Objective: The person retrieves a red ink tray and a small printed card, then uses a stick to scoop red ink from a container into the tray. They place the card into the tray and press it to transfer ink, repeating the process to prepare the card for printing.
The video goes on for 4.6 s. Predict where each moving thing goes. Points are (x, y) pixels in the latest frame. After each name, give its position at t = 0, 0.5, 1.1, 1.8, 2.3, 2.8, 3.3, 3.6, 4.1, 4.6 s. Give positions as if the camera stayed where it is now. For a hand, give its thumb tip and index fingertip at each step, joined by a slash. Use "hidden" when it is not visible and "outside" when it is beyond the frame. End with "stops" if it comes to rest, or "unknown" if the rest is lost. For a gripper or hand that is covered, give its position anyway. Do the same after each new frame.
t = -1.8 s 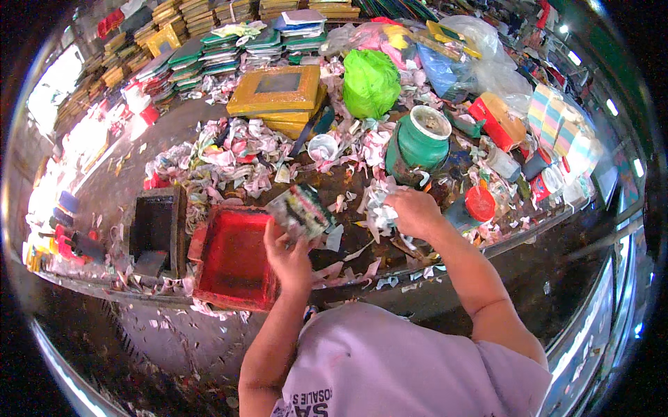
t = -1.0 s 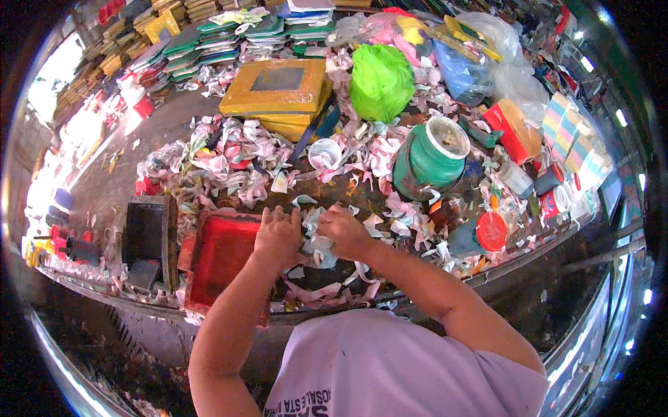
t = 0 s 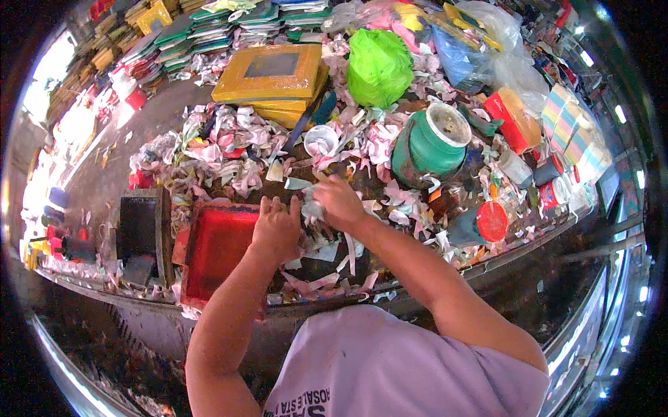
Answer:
paint-stained flat squeegee card: (311, 231) (312, 232) (310, 231) (315, 225) (320, 228) (308, 233) (317, 224) (319, 235) (316, 237) (314, 218)
crumpled whitish rag: (313, 206) (311, 200) (310, 198) (365, 217) (366, 223) (311, 230) (337, 236) (311, 207) (318, 214) (338, 237)
left hand: (295, 244)/(291, 197) (297, 242)/(292, 196) (293, 245)/(290, 197) (294, 224)/(295, 181) (311, 263)/(313, 225) (304, 251)/(294, 197) (308, 249)/(296, 208) (305, 246)/(295, 210) (307, 250)/(294, 212) (311, 247)/(293, 204)
right hand: (327, 212)/(320, 205) (319, 202)/(315, 196) (319, 201)/(315, 195) (370, 234)/(364, 219) (372, 235)/(368, 220) (323, 239)/(312, 232) (354, 239)/(341, 233) (327, 214)/(317, 205) (336, 225)/(327, 218) (357, 251)/(348, 244)

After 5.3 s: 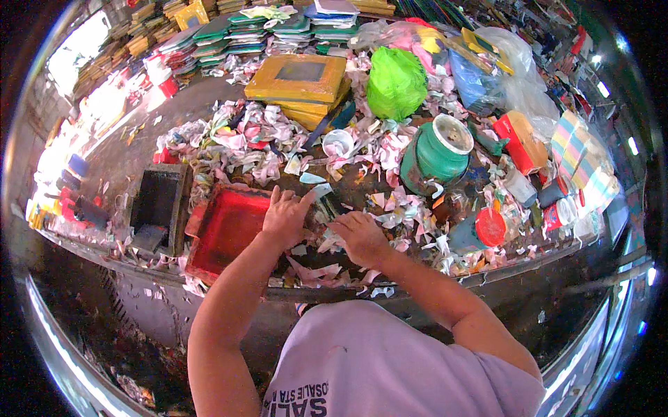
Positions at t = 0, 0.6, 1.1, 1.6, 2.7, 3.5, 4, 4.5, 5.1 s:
paint-stained flat squeegee card: (322, 212) (324, 214) (325, 213) (321, 230) (340, 226) (347, 245) (337, 216) (278, 221) (399, 200)
crumpled whitish rag: (334, 239) (332, 240) (332, 228) (324, 203) (384, 222) (372, 212) (373, 211) (347, 219) (366, 231)
left hand: (310, 234)/(311, 190) (306, 232)/(307, 185) (303, 225)/(309, 187) (304, 228)/(312, 188) (333, 238)/(326, 211) (345, 259)/(343, 240) (322, 235)/(318, 227) (272, 239)/(267, 225) (368, 231)/(359, 206)
right hand: (340, 239)/(330, 224) (347, 240)/(333, 232) (349, 229)/(338, 218) (337, 209)/(325, 196) (375, 232)/(383, 216) (359, 213)/(366, 194) (366, 204)/(358, 197) (344, 216)/(348, 196) (396, 218)/(403, 205)

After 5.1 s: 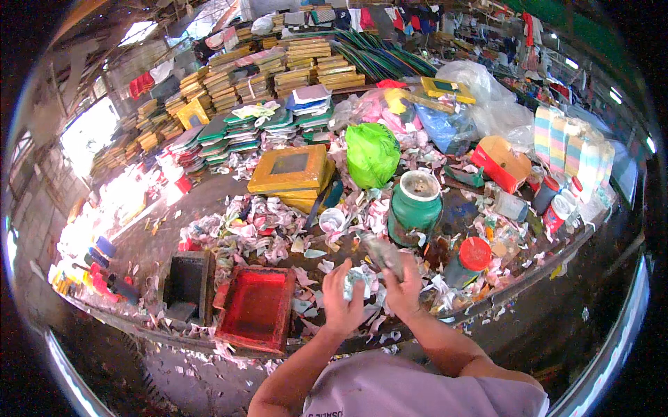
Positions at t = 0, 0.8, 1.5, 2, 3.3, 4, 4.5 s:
paint-stained flat squeegee card: (383, 254) (379, 269) (379, 253) (404, 284) (486, 324) (513, 284) (517, 280)
crumpled whitish rag: (354, 284) (351, 249) (342, 253) (337, 263) (425, 291) (416, 266) (416, 266)
left hand: (363, 286)/(352, 267) (358, 249)/(350, 245) (344, 257)/(347, 258) (340, 271)/(335, 262) (403, 301)/(407, 291) (497, 299)/(504, 273) (508, 289)/(519, 257)
right hand: (384, 270)/(387, 258) (385, 274)/(389, 254) (393, 254)/(405, 228) (418, 283)/(425, 258) (495, 325)/(495, 309) (521, 283)/(516, 276) (519, 287)/(518, 283)

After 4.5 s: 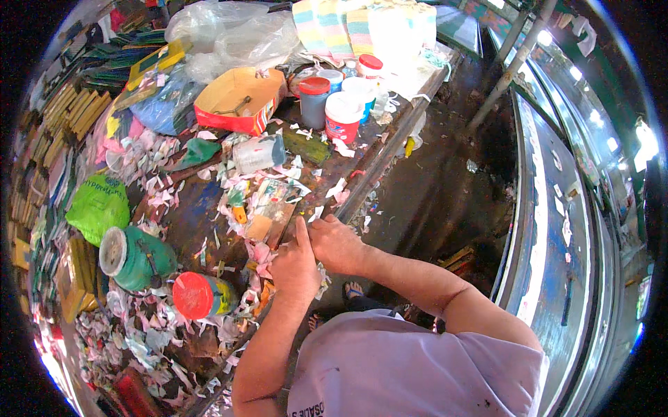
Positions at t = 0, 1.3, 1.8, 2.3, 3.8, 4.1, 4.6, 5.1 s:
paint-stained flat squeegee card: (312, 246) hidden hidden (359, 186) (385, 160) (380, 161) (269, 315) (326, 245)
left hand: (307, 261)/(295, 220) (327, 234)/(321, 199) (285, 297)/(267, 273) (356, 197)/(345, 169) (377, 168)/(376, 158) (372, 170)/(368, 159) (270, 323)/(264, 299) (321, 259)/(316, 232)
right hand: (320, 252)/(317, 246) (346, 225)/(341, 220) (287, 287)/(279, 279) (365, 184)/(358, 178) (388, 161)/(376, 155) (385, 162)/(379, 158) (279, 309)/(275, 304) (336, 241)/(327, 236)

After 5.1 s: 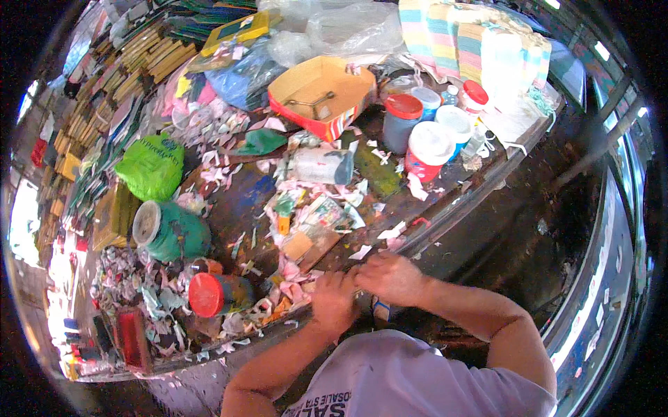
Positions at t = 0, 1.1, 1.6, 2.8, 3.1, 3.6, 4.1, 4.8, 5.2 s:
paint-stained flat squeegee card: (358, 286) (281, 324) (351, 291) (382, 290) (301, 328) (289, 329) (264, 333) (274, 374) (254, 345)
left hand: (349, 295)/(354, 269) (281, 328)/(281, 305) (344, 300)/(346, 273) (373, 303)/(374, 289) (301, 344)/(300, 330) (248, 386)/(207, 362) outside/(281, 402) outside/(206, 396) outside/(252, 393)
right hand: (368, 287)/(362, 279) (294, 322)/(291, 315) (362, 293)/(358, 285) (390, 291)/(385, 283) (317, 334)/(315, 327) (299, 328)/(286, 310) (286, 351)/(278, 324) (271, 375)/(259, 349) (268, 346)/(261, 344)

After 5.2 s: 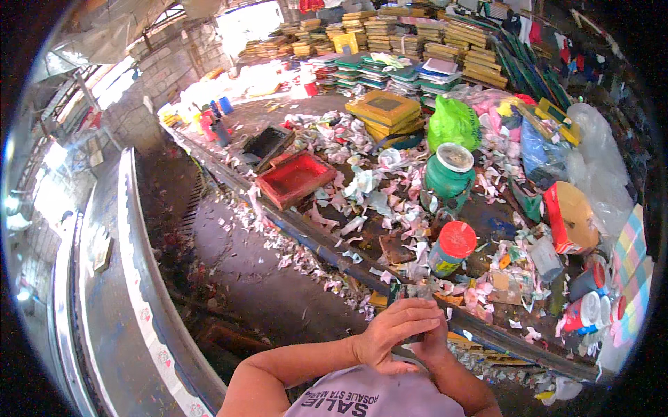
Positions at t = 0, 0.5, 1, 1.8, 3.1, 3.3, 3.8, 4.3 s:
paint-stained flat squeegee card: (411, 297) (372, 283) (355, 241) (371, 195) (188, 173) (184, 163) (193, 145) (192, 142)
red ink tray (screen frame): (295, 178) (295, 178) (295, 178) (302, 184) (139, 205) (142, 193) (164, 159) (183, 141)
left hand: (415, 368)/(436, 321) (325, 301)/(321, 293) (261, 216)/(248, 197) (289, 173)/(283, 165) (129, 213)/(118, 218) (131, 199)/(122, 203) (153, 164)/(145, 164) (173, 140)/(170, 138)
right hand: (423, 308)/(413, 302) (389, 277)/(383, 264) (374, 239)/(370, 239) (380, 197)/(387, 193) (193, 165)/(192, 169) (190, 156)/(188, 159) (197, 140)/(198, 142) (193, 139)/(195, 140)

